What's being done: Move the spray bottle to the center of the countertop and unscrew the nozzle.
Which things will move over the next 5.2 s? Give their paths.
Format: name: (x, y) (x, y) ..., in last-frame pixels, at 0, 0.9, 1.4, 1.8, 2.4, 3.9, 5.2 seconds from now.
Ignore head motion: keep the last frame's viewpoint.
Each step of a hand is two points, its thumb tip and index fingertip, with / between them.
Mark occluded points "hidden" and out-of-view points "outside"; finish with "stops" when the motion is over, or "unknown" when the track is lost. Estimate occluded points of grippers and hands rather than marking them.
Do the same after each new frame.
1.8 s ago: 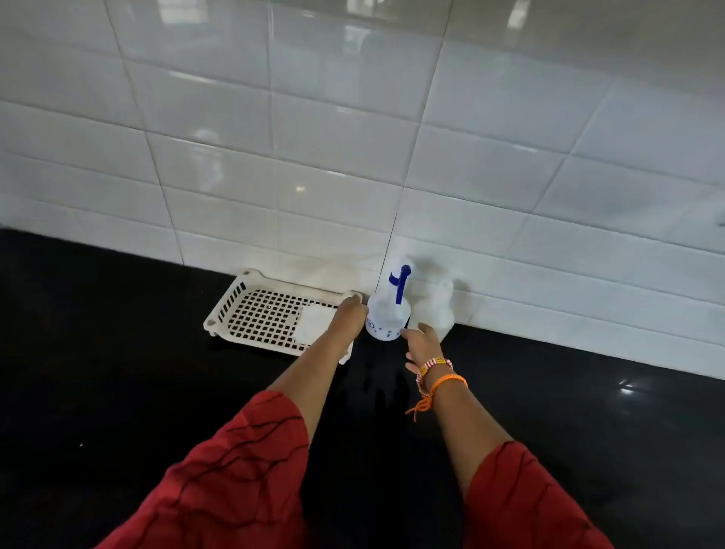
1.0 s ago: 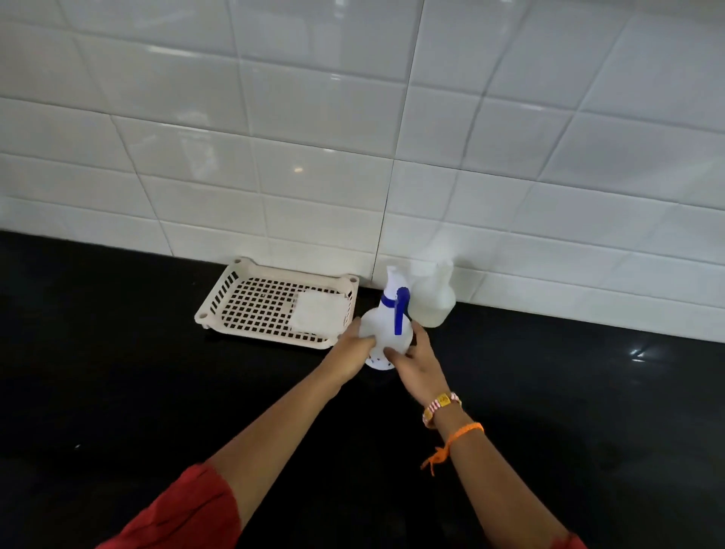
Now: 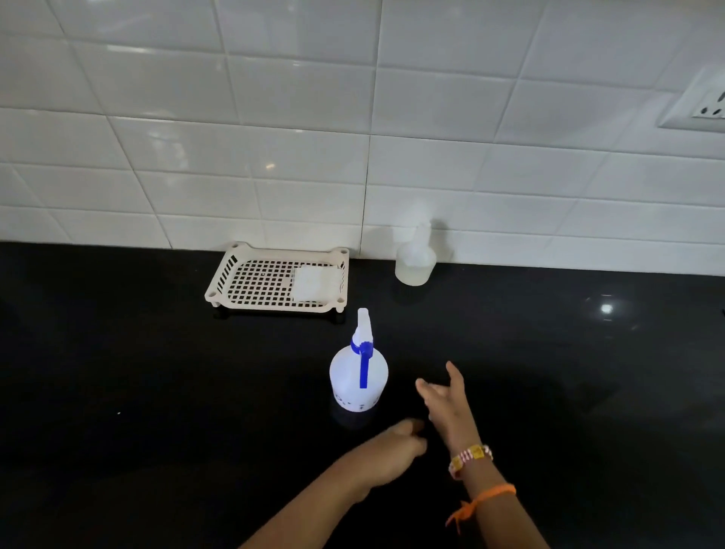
white plastic bottle with printed pattern: (358, 380) (358, 380) (358, 380) (358, 380) (358, 380) (366, 395) (370, 389)
plain translucent bottle of liquid: (416, 260) (424, 248) (441, 322) (436, 371) (447, 368) stops
left hand: (422, 443)/(423, 419) (412, 266)/(399, 256) (439, 353)/(409, 327) (432, 414)/(393, 370) (334, 390)/(309, 327) (388, 387)/(377, 360) (382, 387)/(372, 348)
right hand: (416, 383)/(447, 364) (423, 279)/(427, 257) (437, 355)/(437, 325) (439, 402)/(440, 364) (376, 297)/(376, 291) (369, 345)/(353, 286) (371, 349)/(368, 335)

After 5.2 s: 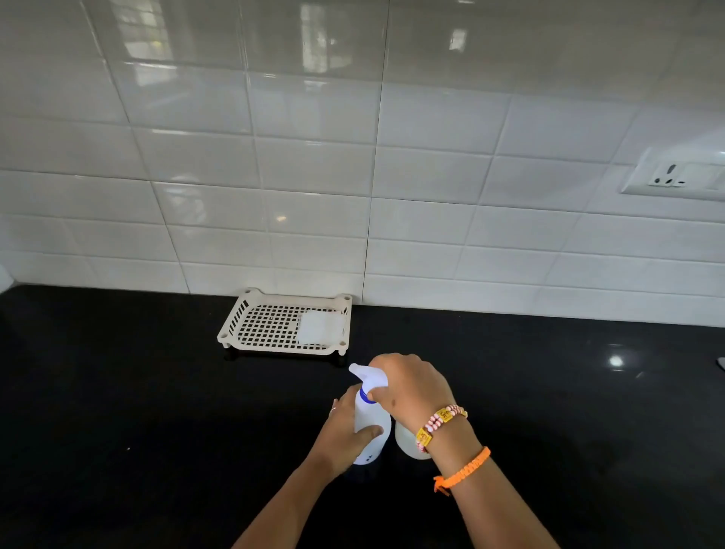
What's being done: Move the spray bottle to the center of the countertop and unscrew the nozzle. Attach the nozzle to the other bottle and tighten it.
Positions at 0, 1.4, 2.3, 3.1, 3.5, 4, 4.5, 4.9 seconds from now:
plain translucent bottle of liquid: (410, 441) (410, 441) (439, 429) stops
blue and white spray nozzle: (369, 378) (551, 324) (613, 390) (442, 370) (436, 372) (444, 386) (431, 364) (437, 372)
left hand: (382, 426)/(372, 387) (392, 423)/(360, 363) (458, 399)/(417, 351) (442, 407)/(429, 374) (451, 406)/(433, 377) (438, 397)/(439, 379) stops
right hand: (370, 385)/(368, 372) (527, 329)/(530, 300) (585, 397)/(589, 368) (443, 384)/(432, 363) (433, 377)/(440, 368) (446, 380)/(424, 374) (426, 367)/(432, 338) (455, 368)/(425, 342)

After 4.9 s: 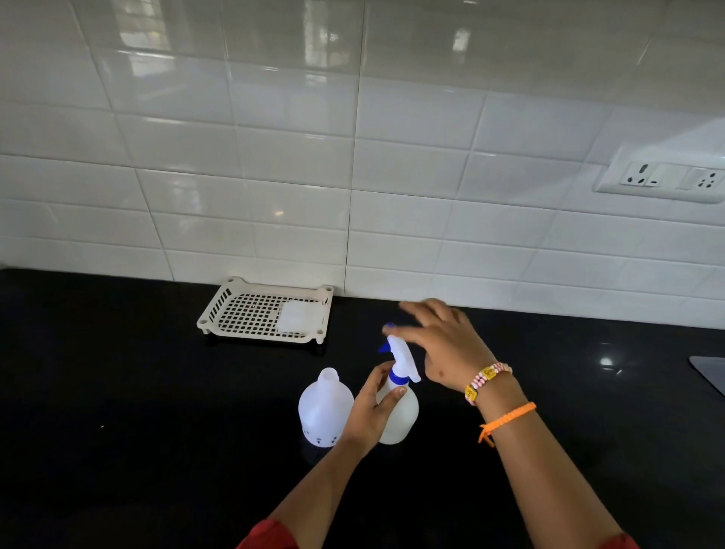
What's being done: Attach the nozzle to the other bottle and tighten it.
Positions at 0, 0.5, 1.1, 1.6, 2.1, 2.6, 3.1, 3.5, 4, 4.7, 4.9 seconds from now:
blue and white spray nozzle: (400, 357) (396, 367) (411, 370) (415, 376) (404, 371) (408, 378) (407, 379) (409, 376) (409, 375) stops
left hand: (405, 386)/(402, 366) (402, 386)/(399, 371) (403, 388)/(397, 371) (413, 402)/(406, 376) (415, 398)/(409, 376) (415, 410)/(407, 382) (416, 407)/(398, 383) (420, 403)/(401, 372) (412, 407)/(400, 383) (399, 453)/(388, 400) (325, 470)/(343, 455)
right hand: (418, 353)/(391, 327) (399, 363)/(394, 352) (390, 342)/(397, 327) (417, 375)/(398, 343) (408, 379)/(417, 358) (414, 380)/(394, 373) (408, 384)/(396, 375) (422, 387)/(389, 358) (413, 381)/(399, 373) (408, 397)/(420, 331) (393, 453)/(408, 434)

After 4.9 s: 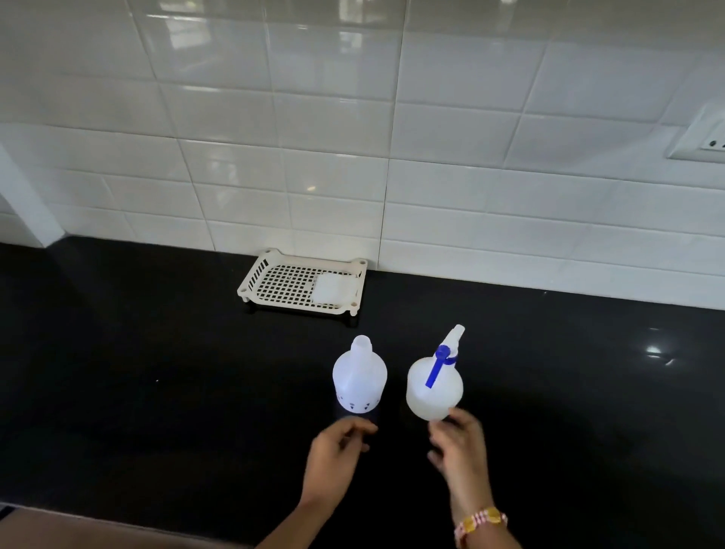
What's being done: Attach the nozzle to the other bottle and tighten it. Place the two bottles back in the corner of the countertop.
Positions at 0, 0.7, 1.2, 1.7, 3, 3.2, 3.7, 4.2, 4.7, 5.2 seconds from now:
white plastic bottle with printed pattern: (359, 377) (359, 363) (390, 268) (387, 264) (386, 270) stops
plain translucent bottle of liquid: (434, 389) (434, 389) (434, 389) (434, 389) (403, 407) (420, 444) (450, 496) (497, 512) (530, 525) outside
blue and white spray nozzle: (446, 348) (446, 348) (446, 348) (446, 348) (414, 354) (422, 337) (454, 379) (506, 398) (563, 418) (475, 433)
left hand: (359, 435)/(377, 422) (349, 375)/(344, 350) (377, 282)/(384, 272) (380, 277)/(377, 260) (413, 443)/(403, 383) (402, 461)/(426, 418) (373, 410)/(363, 380) (359, 419)/(340, 384) (359, 419)/(340, 383) (344, 414)/(337, 382)
right hand: (427, 424)/(442, 407) (353, 370)/(384, 349) (390, 277)/(409, 268) (387, 272)/(411, 265) (400, 395)/(420, 375) (391, 395)/(395, 354) (432, 380)/(420, 391) (486, 386)/(475, 409) (541, 402)/(527, 426) (453, 424)/(447, 461)

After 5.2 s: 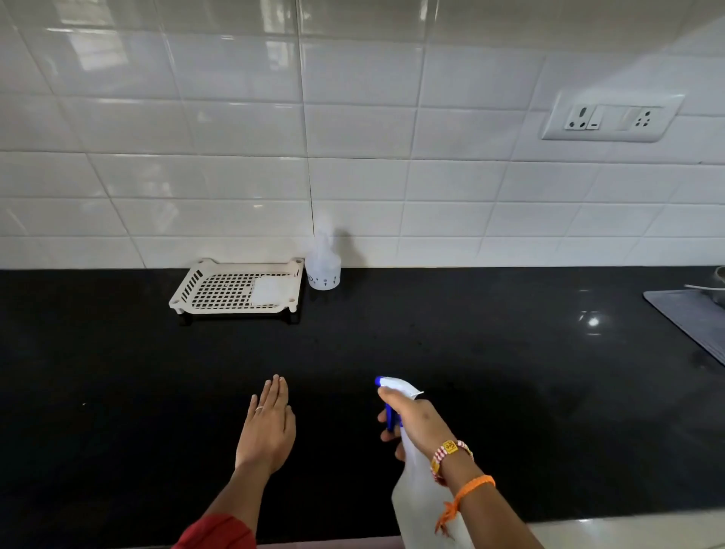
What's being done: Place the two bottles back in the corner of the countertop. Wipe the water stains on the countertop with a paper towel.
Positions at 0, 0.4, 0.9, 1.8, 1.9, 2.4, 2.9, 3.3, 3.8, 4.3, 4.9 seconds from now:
plain translucent bottle of liquid: (428, 504) (491, 497) (379, 385) (356, 314) (361, 308) (364, 272) (358, 263) stops
blue and white spray nozzle: (397, 389) (470, 381) (374, 290) (360, 263) (368, 254) (366, 239) (361, 227) stops
left hand: (286, 403)/(278, 375) (291, 403)/(280, 374) (366, 406)/(376, 347) (361, 324)/(339, 290) (359, 312)/(342, 278) (359, 286)/(345, 258) (363, 279)/(350, 251) (273, 282)/(277, 270) (259, 297)/(250, 288) (258, 268)/(251, 264) (257, 287)/(250, 282)
right hand: (382, 389)/(382, 424) (451, 376)/(443, 397) (372, 280)/(336, 307) (335, 306)/(351, 292) (344, 290)/(358, 280) (356, 263)/(361, 253) (351, 255)/(361, 244) (303, 287)/(304, 293) (262, 299)/(272, 290) (269, 279)/(273, 282) (264, 287)/(282, 278)

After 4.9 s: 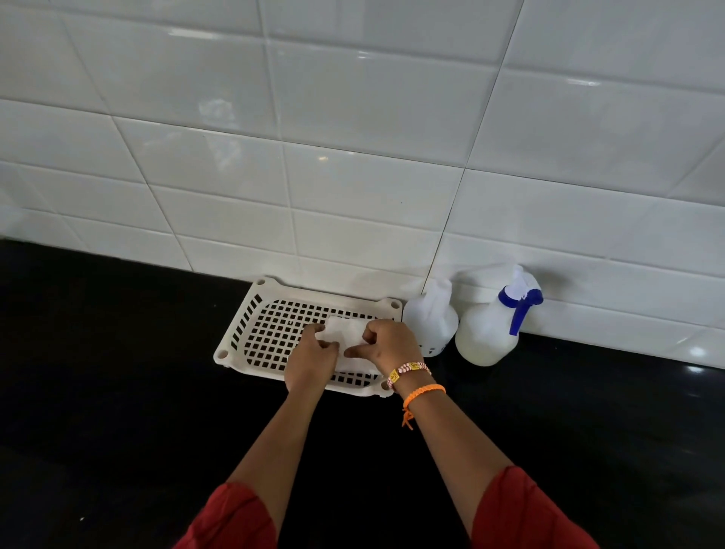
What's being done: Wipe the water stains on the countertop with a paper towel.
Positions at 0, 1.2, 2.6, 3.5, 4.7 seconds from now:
white paper towel: (348, 338) (432, 472) outside outside hidden
left hand: (333, 342)/(322, 327) (332, 486)/(309, 438) (322, 531)/(305, 480) stops
right hand: (345, 351)/(373, 346) (464, 499)/(446, 466) outside outside outside/(593, 546)

